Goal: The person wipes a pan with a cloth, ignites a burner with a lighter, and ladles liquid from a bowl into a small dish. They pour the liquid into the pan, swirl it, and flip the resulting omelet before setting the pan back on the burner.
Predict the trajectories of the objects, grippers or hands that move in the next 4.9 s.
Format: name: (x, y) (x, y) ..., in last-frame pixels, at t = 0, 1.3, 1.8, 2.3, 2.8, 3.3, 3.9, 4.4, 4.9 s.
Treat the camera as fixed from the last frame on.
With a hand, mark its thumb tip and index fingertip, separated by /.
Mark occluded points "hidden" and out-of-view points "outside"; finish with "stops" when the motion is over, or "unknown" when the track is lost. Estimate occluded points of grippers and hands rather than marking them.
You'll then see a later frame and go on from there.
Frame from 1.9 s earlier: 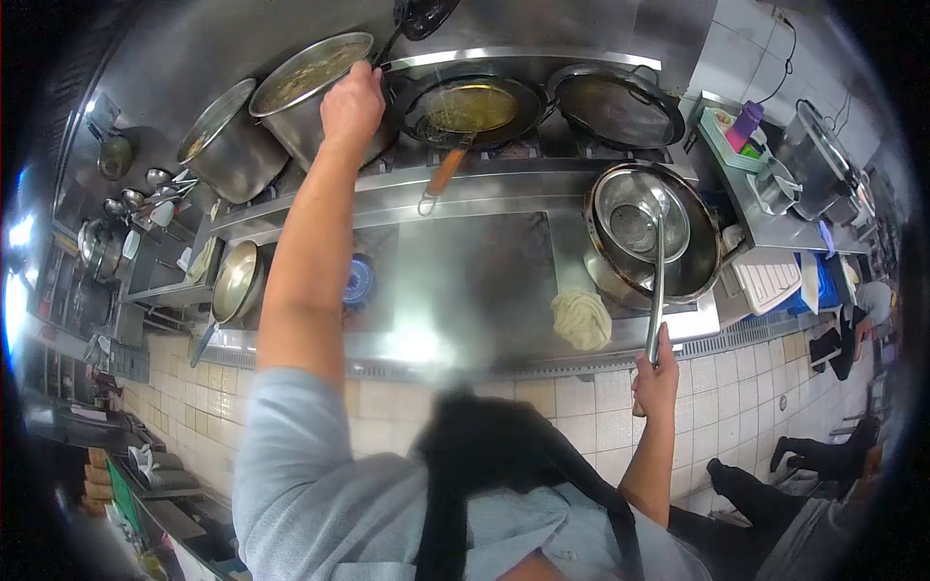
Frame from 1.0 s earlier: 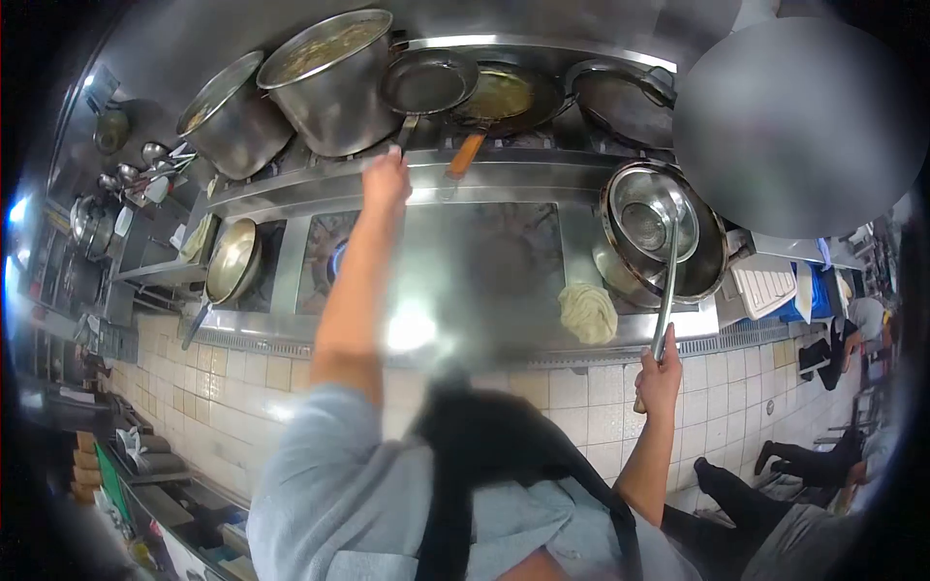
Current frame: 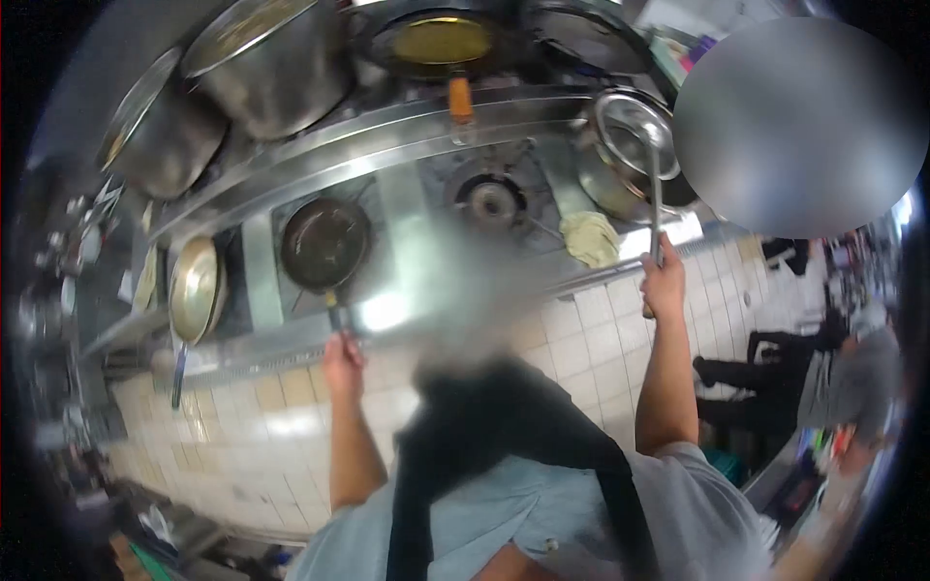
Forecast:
long steel wok ladle with wooden grip: (655, 200) (671, 230) hidden hidden hidden hidden hidden hidden hidden
left hand: (336, 330)/(350, 332) (399, 482)/(406, 481) (379, 540)/(383, 539) (391, 540)/(399, 538) (386, 530)/(393, 527) (300, 576)/(306, 573) (303, 549)/(312, 547) (255, 557)/(260, 557) (237, 520)/(243, 521)
right hand: (645, 257)/(659, 234) (692, 216)/(682, 213) (363, 408)/(364, 406) (212, 423)/(221, 422) (215, 468)/(217, 463) (234, 448)/(238, 443) (189, 426)/(193, 424) (287, 436)/(292, 434) (265, 437)/(271, 436)

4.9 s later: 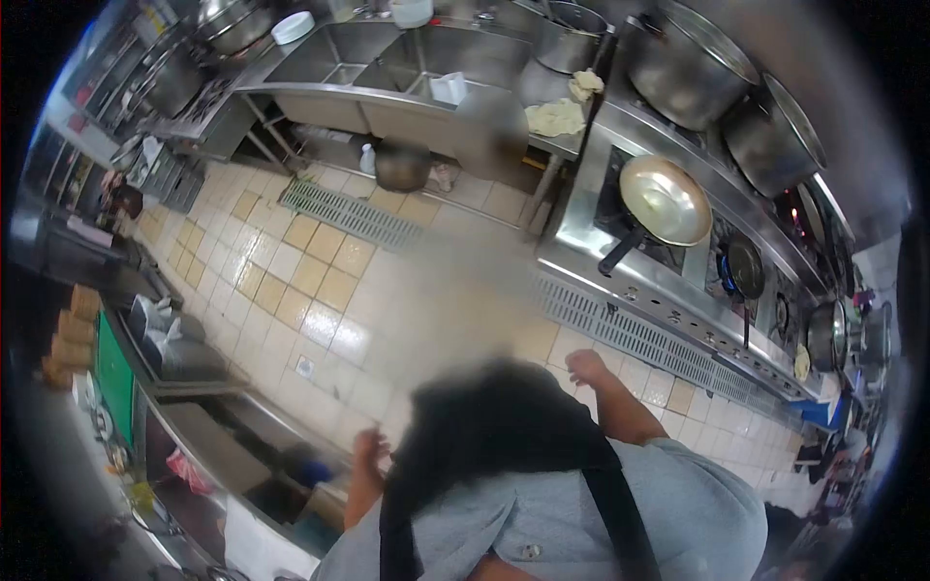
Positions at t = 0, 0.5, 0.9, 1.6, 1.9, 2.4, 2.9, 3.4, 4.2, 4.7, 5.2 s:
small shallow steel bowl: outside outside outside outside outside outside outside (290, 575) outside outside (678, 549)
left hand: (375, 421)/(377, 426) (403, 387)/(398, 375) (409, 299)/(409, 303) (458, 325)/(452, 329) (486, 320)/(483, 317) (600, 334)/(595, 334) (526, 366)/(531, 364) (520, 444)/(528, 445) (549, 437)/(546, 429) (629, 516)/(634, 512) (700, 534)/(703, 531)
right hand: (566, 359)/(567, 362) (602, 374)/(601, 378) (586, 424)/(583, 428) (561, 470)/(560, 470) (624, 497)/(619, 498) (492, 571)/(493, 570) outside (272, 571)/(273, 568) outside outside (678, 577)/(677, 577)

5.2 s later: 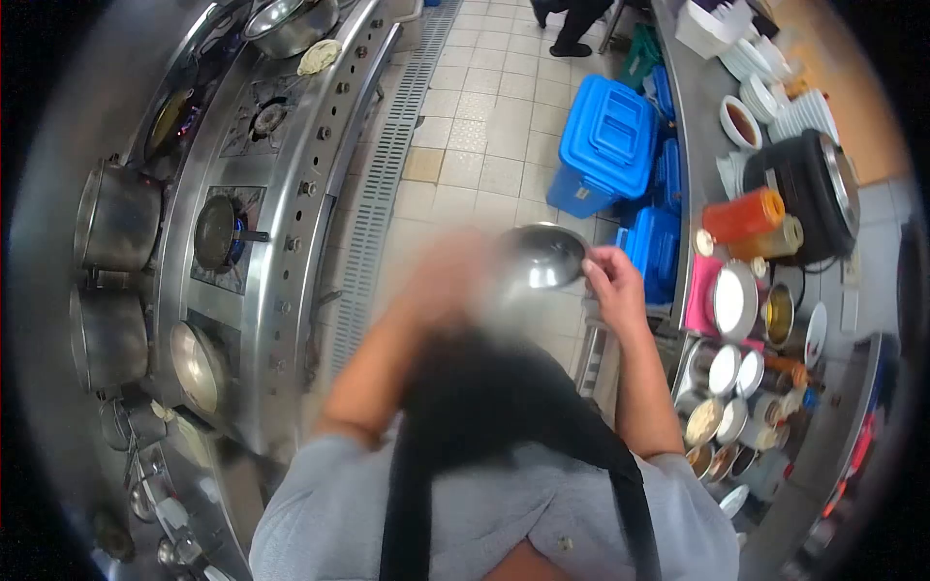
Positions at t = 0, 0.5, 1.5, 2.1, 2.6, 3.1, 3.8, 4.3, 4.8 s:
small shallow steel bowl: (543, 257) (360, 174) (427, 42) outside outside outside outside outside outside
left hand: (495, 260)/(491, 252) (344, 183)/(340, 186) (407, 47)/(402, 48) outside outside outside outside outside outside
right hand: (591, 259)/(595, 256) (583, 123)/(588, 123) (537, 51)/(539, 57) (591, 100)/(593, 104) outside outside outside outside outside

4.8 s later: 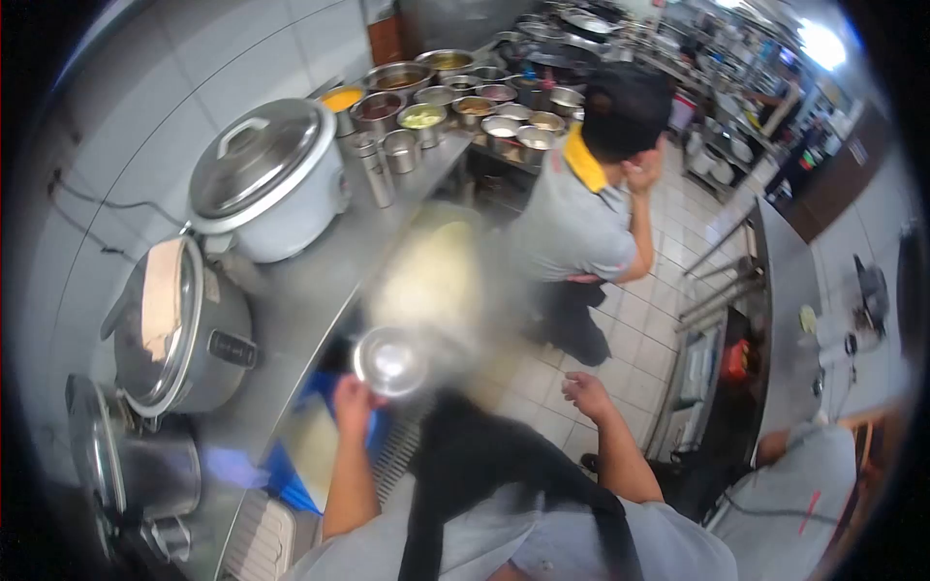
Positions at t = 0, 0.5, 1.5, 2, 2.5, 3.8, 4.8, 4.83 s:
small shallow steel bowl: (391, 362) (405, 311) (389, 113) (350, 145) (352, 147) (357, 156) (350, 233) (352, 260)
left hand: (364, 378)/(363, 379) (373, 321)/(371, 322) (374, 263)/(351, 243) (375, 260)/(349, 243) (375, 252)/(349, 235) (374, 252)/(348, 235) (354, 285)/(349, 283) (354, 308)/(350, 304)
right hand: (566, 379)/(566, 375) (515, 325)/(513, 318) (410, 110)/(413, 109) (360, 133)/(364, 138) (366, 116)/(368, 122) (370, 142)/(376, 137) (377, 207)/(380, 200) (377, 233)/(378, 225)

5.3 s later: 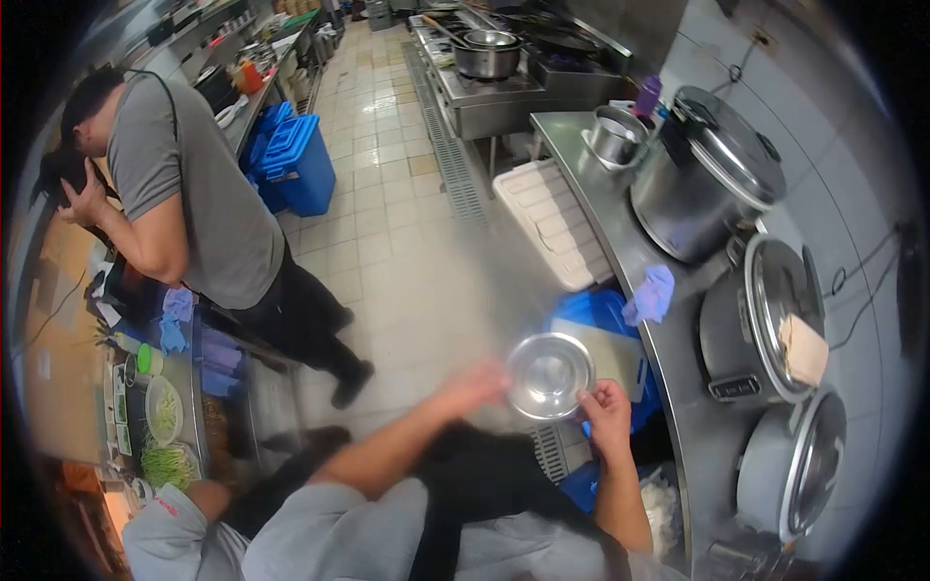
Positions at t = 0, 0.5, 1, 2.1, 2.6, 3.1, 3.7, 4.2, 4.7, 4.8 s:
small shallow steel bowl: (549, 375) (418, 266) (340, 207) (324, 192) (329, 87) (331, 68) (334, 52) (350, 34) (364, 20) (370, 26)
left hand: (509, 378)/(505, 376) (396, 281)/(393, 283) (329, 218)/(327, 222) (325, 194)/(319, 197) (322, 86)/(319, 88) (321, 110)/(318, 111) (329, 51)/(328, 52) (338, 64)/(336, 65) (360, 19)/(358, 19) (365, 23)/(363, 24)
right hand: (586, 391)/(591, 386) (541, 279)/(541, 277) (447, 163)/(448, 164) (381, 64)/(383, 66) (387, 33)/(389, 34) (382, 21)/(384, 22) outside/(404, 1) outside outside outside

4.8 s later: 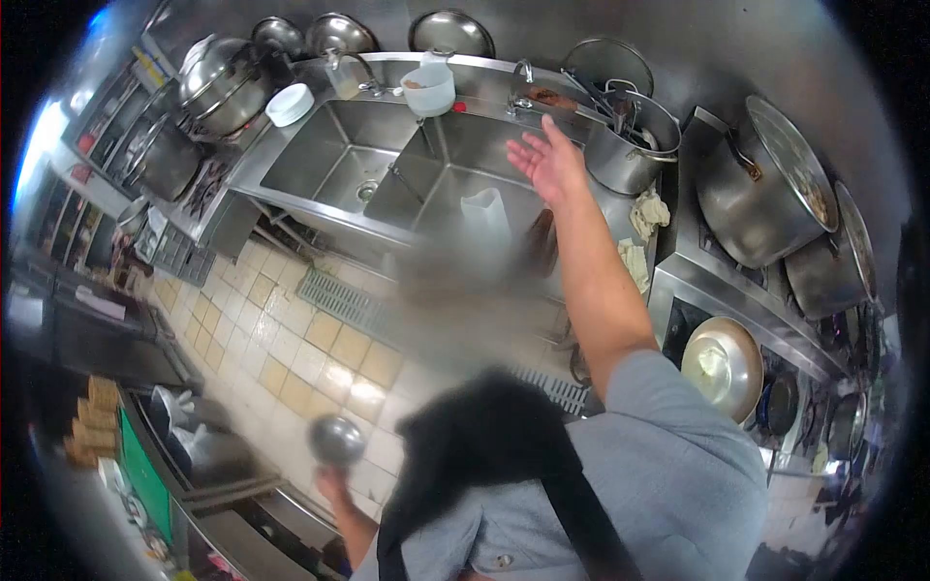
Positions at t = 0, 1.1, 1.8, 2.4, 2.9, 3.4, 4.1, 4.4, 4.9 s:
small shallow steel bowl: (336, 440) (397, 305) (696, 496) (754, 529) (773, 521) (805, 518) (841, 477) (841, 471) (809, 491)
long steel ladle: hidden (633, 222) outside outside outside (752, 577) (815, 536) (812, 532) (798, 522)
left hand: (329, 459)/(329, 464) (374, 308)/(375, 304) (681, 483)/(683, 479) (754, 511)/(756, 507) (776, 506)/(778, 502) (807, 507)/(809, 503) (840, 475)/(839, 474) (841, 470)/(840, 469) (811, 489)/(811, 488)
right hand: (545, 117)/(541, 124) (571, 418)/(577, 423) outside outside outside outside (805, 549)/(802, 551) (808, 540)/(805, 542) (797, 531)/(795, 531)

